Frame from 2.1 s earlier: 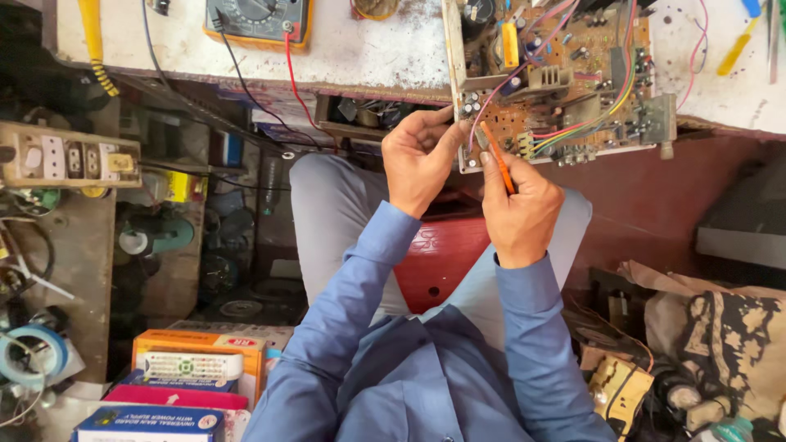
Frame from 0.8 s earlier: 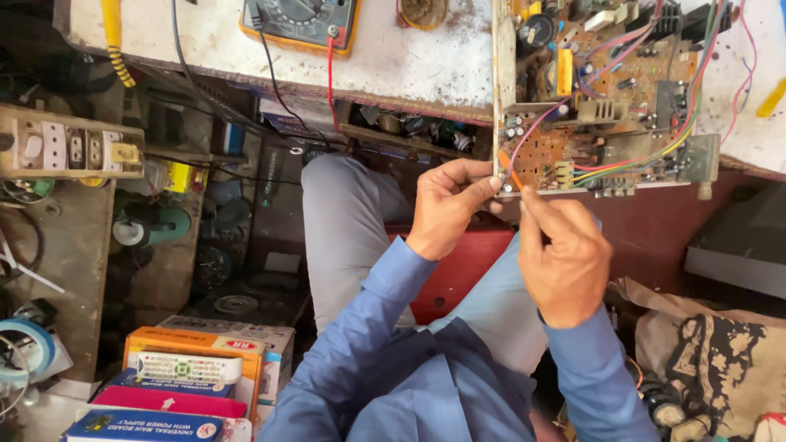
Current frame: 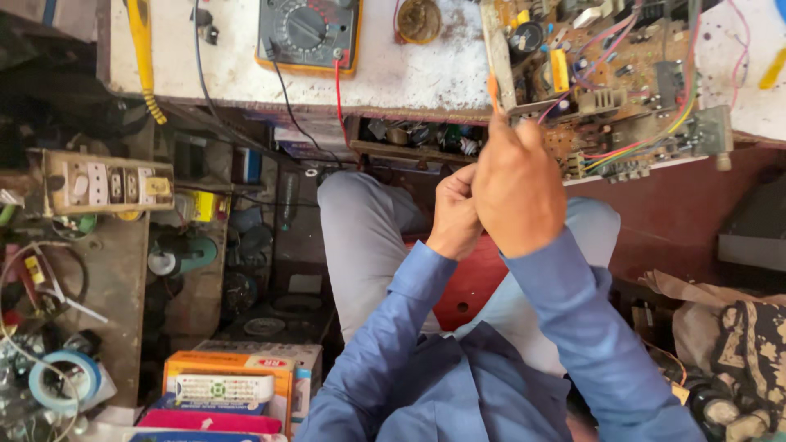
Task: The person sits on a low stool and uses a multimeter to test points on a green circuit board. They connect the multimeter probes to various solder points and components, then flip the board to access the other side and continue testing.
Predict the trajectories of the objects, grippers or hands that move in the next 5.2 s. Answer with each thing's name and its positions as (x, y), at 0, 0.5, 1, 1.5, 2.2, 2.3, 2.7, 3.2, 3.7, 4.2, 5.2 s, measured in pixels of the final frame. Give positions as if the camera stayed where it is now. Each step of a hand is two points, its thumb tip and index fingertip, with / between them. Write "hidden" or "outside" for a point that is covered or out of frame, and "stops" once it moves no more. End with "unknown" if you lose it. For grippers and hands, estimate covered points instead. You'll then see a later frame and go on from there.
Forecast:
large green and brown circuit board: (596, 76) (597, 82) (603, 77) (607, 86) (604, 102) (603, 101) (609, 93) (616, 83) (655, 73) (657, 60) (614, 33)
orange toothbrush: (497, 104) (512, 178) (603, 224) (565, 190) (540, 201) (556, 194) (671, 224) (727, 156) outside outside outside
left hand: (501, 184)/(503, 173) (505, 177)/(508, 168) (508, 167)/(513, 157) (505, 164)/(509, 157) (501, 161)/(505, 157) (497, 161)/(502, 158) (490, 193)/(489, 151) (486, 131)/(554, 109) (504, 126)/(563, 108) (570, 50)/(589, 0) outside
right hand: (493, 143)/(500, 115) (511, 207)/(517, 176) (603, 238)/(601, 226) (573, 210)/(579, 194) (547, 202)/(554, 219) (550, 200)/(556, 210) (640, 224)/(637, 217) (672, 156)/(708, 132) (784, 109)/outside outside outside

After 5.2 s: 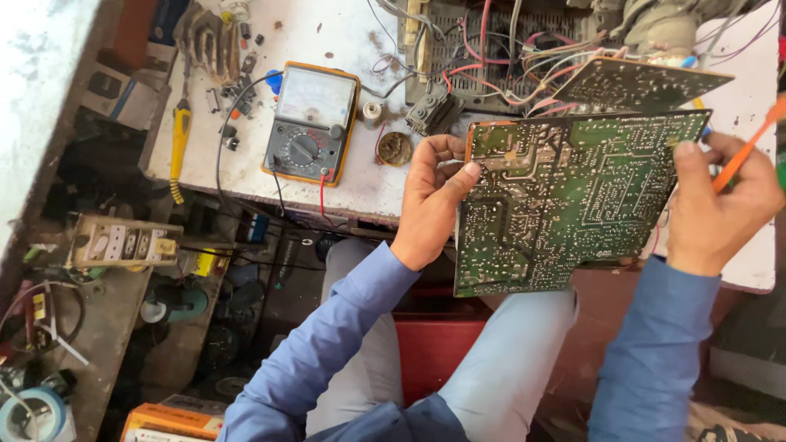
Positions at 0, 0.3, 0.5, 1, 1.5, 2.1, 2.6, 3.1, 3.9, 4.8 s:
large green and brown circuit board: (567, 196) (570, 196) (566, 193) (541, 171) (545, 174) (543, 170) stops
orange toothbrush: (743, 152) (703, 194) (687, 204) (672, 194) (671, 203) stops
left hand: (475, 170)/(465, 149) (471, 162)/(467, 158) (470, 146)/(469, 157) (443, 112)/(453, 120) (457, 96)/(467, 107) (461, 88)/(463, 108) (462, 81)/(477, 99) (462, 80)/(475, 94) (481, 86)/(464, 71) (468, 66)/(473, 61)
right hand: (686, 156)/(707, 146) (664, 196)/(665, 204) (654, 209)/(649, 222) (633, 198)/(633, 199) (634, 200)/(629, 208) stops

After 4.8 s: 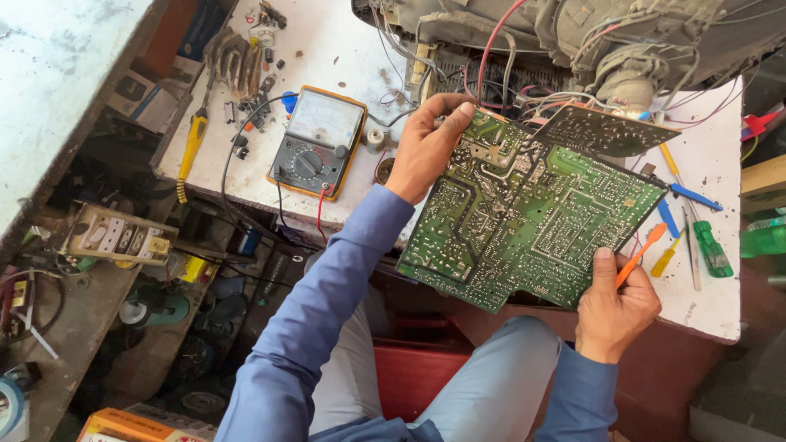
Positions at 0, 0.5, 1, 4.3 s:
large green and brown circuit board: (528, 210) (531, 205) (551, 216) (549, 219)
orange toothbrush: (637, 257) (649, 247) (670, 241) (644, 286)
left hand: (468, 112)/(473, 109) (461, 105)/(480, 116) (467, 133)/(486, 128) outside
right hand: (605, 251)/(602, 252) (610, 248)/(610, 256) (632, 237)/(633, 243) (400, 171)/(410, 171)

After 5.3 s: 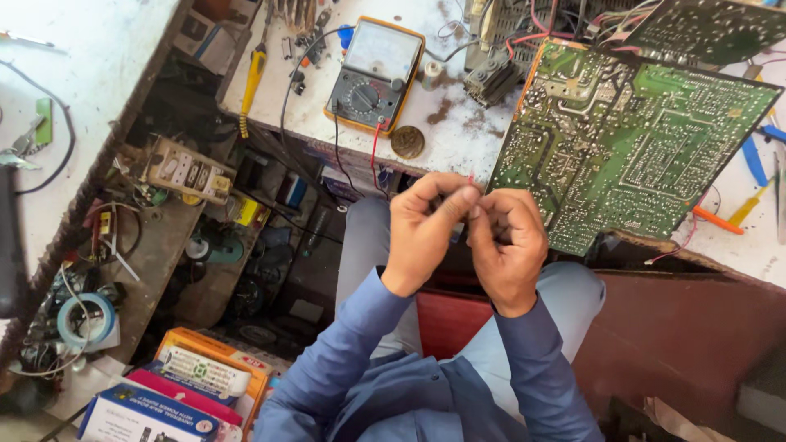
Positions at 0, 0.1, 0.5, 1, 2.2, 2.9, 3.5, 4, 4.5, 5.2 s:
short red wire: (472, 182) (467, 190) (448, 205) hidden (479, 257) hidden hidden hidden hidden hidden
wooden drawer of parts: hidden hidden hidden hidden hidden hidden (436, 191) (442, 191) (462, 204) (464, 204)
left hand: (464, 193)/(467, 187) (440, 182)/(444, 174) (417, 190)/(423, 183) (454, 241)/(462, 219) (466, 263)/(476, 251) (447, 105)/(445, 103) (373, 216)/(363, 197) (444, 273)/(435, 250) (450, 251)/(455, 245) (445, 255)/(449, 252)
right hand: (479, 208)/(483, 205) (488, 210)/(490, 201) (473, 202)/(458, 191) (468, 229)/(468, 223) (489, 258)/(494, 254) (490, 248)/(494, 240) (467, 244)/(473, 223) (453, 228)/(461, 195) (467, 262)/(465, 237) (500, 244)/(507, 242)

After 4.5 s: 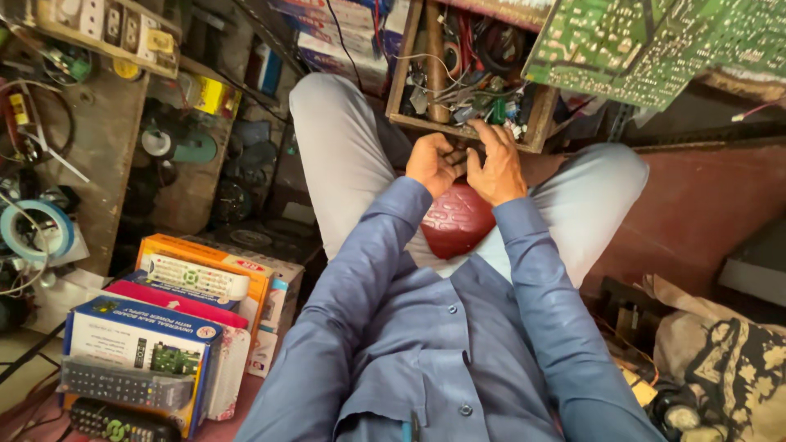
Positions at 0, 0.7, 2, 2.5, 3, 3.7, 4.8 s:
thin red wire: hidden hidden (488, 164) (495, 178) (450, 174) hidden hidden
white connector with red and black wires: hidden hidden (510, 133) (510, 133) (526, 136) (622, 192) (533, 177)
left hand: (449, 144)/(456, 136) (442, 151)/(446, 148) (473, 153)/(488, 170) (473, 156)/(477, 157) (451, 141)/(443, 124) (481, 137)/(487, 136) (505, 195)/(523, 160)
right hand: (472, 152)/(471, 122) (511, 129)/(519, 126) (488, 200)/(490, 197) (523, 134)/(524, 121) (530, 135)/(535, 135) (634, 196)/(649, 204) (543, 187)/(550, 175)

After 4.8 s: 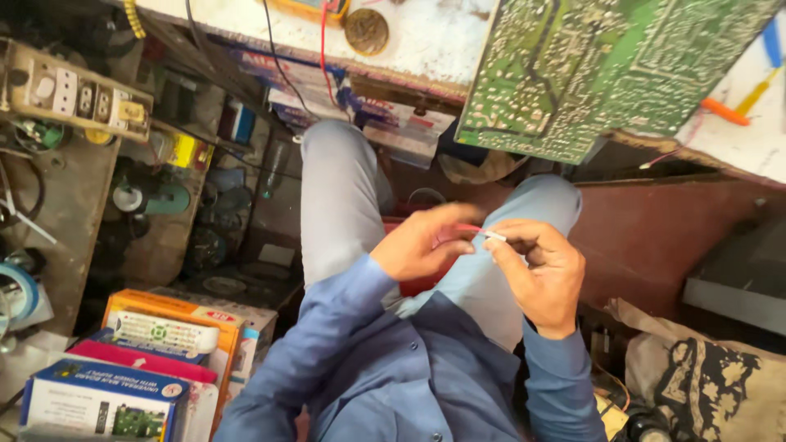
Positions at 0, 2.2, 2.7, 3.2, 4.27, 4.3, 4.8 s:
white connector with red and black wires: (489, 235) (489, 207) (496, 207) (453, 234) (461, 210) (466, 215) (440, 188)
blue-handled wire cutters: (772, 39) hidden (516, 235) (514, 226) outside outside (754, 48)
left hand: (467, 250)/(480, 218) (482, 183)/(484, 186) (486, 206)/(496, 202) (480, 241)/(486, 234) (471, 232)/(479, 223) stops

